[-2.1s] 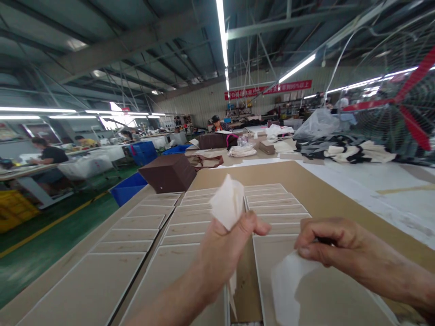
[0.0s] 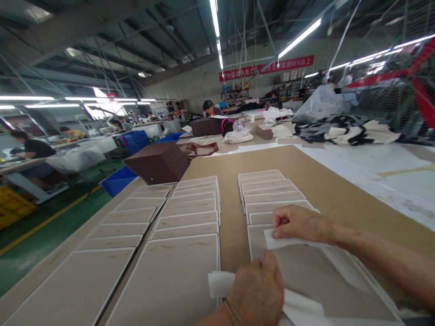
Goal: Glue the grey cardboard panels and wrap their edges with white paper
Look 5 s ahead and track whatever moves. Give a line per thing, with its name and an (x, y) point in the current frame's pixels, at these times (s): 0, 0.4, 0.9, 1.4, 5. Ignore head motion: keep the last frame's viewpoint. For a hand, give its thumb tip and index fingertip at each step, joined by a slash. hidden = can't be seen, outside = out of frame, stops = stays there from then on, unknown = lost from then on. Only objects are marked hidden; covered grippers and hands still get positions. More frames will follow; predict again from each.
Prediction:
bundle of white paper strips: (262, 295) (257, 296) (259, 298) (257, 296) (286, 289)
white paper strip: (319, 249) (295, 242) (293, 243) (291, 242) (281, 232)
left hand: (278, 286)/(275, 266) (274, 283)/(273, 258) (272, 290)/(274, 259) (269, 303)/(275, 262) (255, 268)/(268, 257)
right hand: (275, 235)/(280, 233) (258, 232)/(263, 232) (260, 232)/(264, 233) (261, 231)/(264, 229) (313, 259)/(311, 229)

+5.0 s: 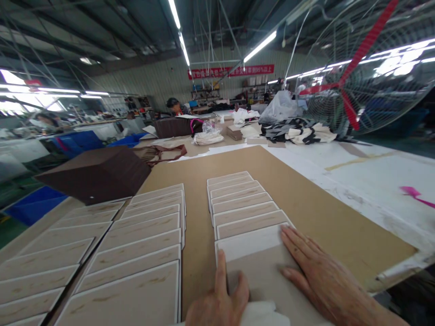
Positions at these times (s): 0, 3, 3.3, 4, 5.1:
bundle of white paper strips: (258, 315) hidden (241, 325) (242, 315) hidden
white paper strip: (253, 242) (343, 218) stops
white paper strip: hidden hidden hidden (264, 296) (285, 270)
grey cardboard panel: (250, 225) hidden (268, 293) stops

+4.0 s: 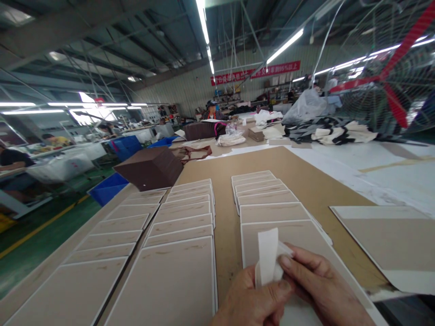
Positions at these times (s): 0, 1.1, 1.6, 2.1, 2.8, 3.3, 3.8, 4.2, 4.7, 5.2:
bundle of white paper strips: (268, 267) hidden (242, 245) (246, 243) (221, 281) (204, 309) (245, 281) stops
white paper strip: (285, 258) (304, 237) (318, 293) (290, 258) (287, 270) (278, 244) (273, 230) stops
right hand: (280, 257)/(282, 277) (313, 220)/(303, 232) (278, 253)/(293, 267) (289, 253)/(297, 272) (279, 260)/(277, 282) unknown

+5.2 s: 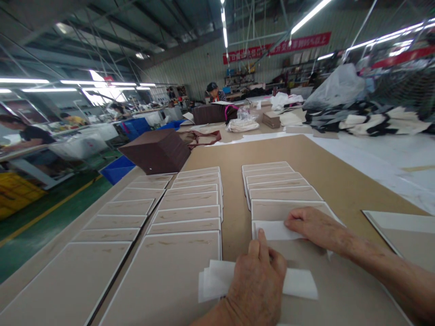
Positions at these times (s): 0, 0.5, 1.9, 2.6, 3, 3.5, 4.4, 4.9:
bundle of white paper strips: (257, 283) (251, 278) (246, 273) (238, 265) (242, 228) (245, 228) (258, 244) (267, 292)
white paper strip: (290, 231) (298, 229) (296, 230) (296, 231) (300, 228) hidden hidden hidden
grey cardboard panel: (310, 267) (310, 267) (310, 267) (319, 289) (330, 290) hidden hidden hidden
grey cardboard panel: (272, 210) (272, 210) (272, 210) (272, 210) (272, 210) (272, 210) (272, 210) (323, 286)
left hand: (272, 273)/(270, 255) (266, 270)/(268, 253) (259, 266)/(267, 251) (250, 259)/(265, 248) (238, 230)/(249, 213) (242, 234)/(248, 229) (245, 251)/(253, 257) (252, 306)/(259, 311)
right hand: (287, 222)/(292, 232) (331, 222)/(337, 228) (296, 248)/(282, 226) (335, 321)/(306, 281) outside/(322, 285) outside unknown

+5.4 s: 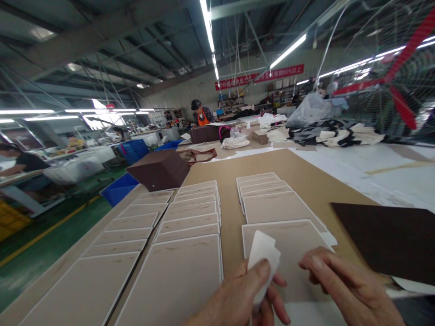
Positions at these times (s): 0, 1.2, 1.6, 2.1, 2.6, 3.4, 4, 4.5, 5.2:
bundle of white paper strips: (262, 267) (263, 266) (245, 253) (245, 251) (255, 257) (251, 255) (257, 256) (238, 252) (261, 256)
white paper strip: hidden (273, 262) (263, 269) (266, 267) (276, 272) (282, 266) (290, 266) (269, 270) (288, 252)
left hand: (270, 255)/(281, 281) (285, 261)/(289, 272) (268, 245)/(269, 253) (272, 248)/(270, 249) (286, 259)/(285, 261) (275, 252)/(277, 245) (284, 258)/(279, 258) (258, 235)/(257, 243) (289, 257)/(281, 269)
right hand: (302, 264)/(299, 278) (275, 250)/(284, 276) (290, 232)/(282, 234) (278, 237)/(272, 227) (280, 246)/(282, 254) (285, 231)/(287, 239) (275, 236)/(280, 252) (274, 259)/(262, 259) (283, 223)/(278, 233)

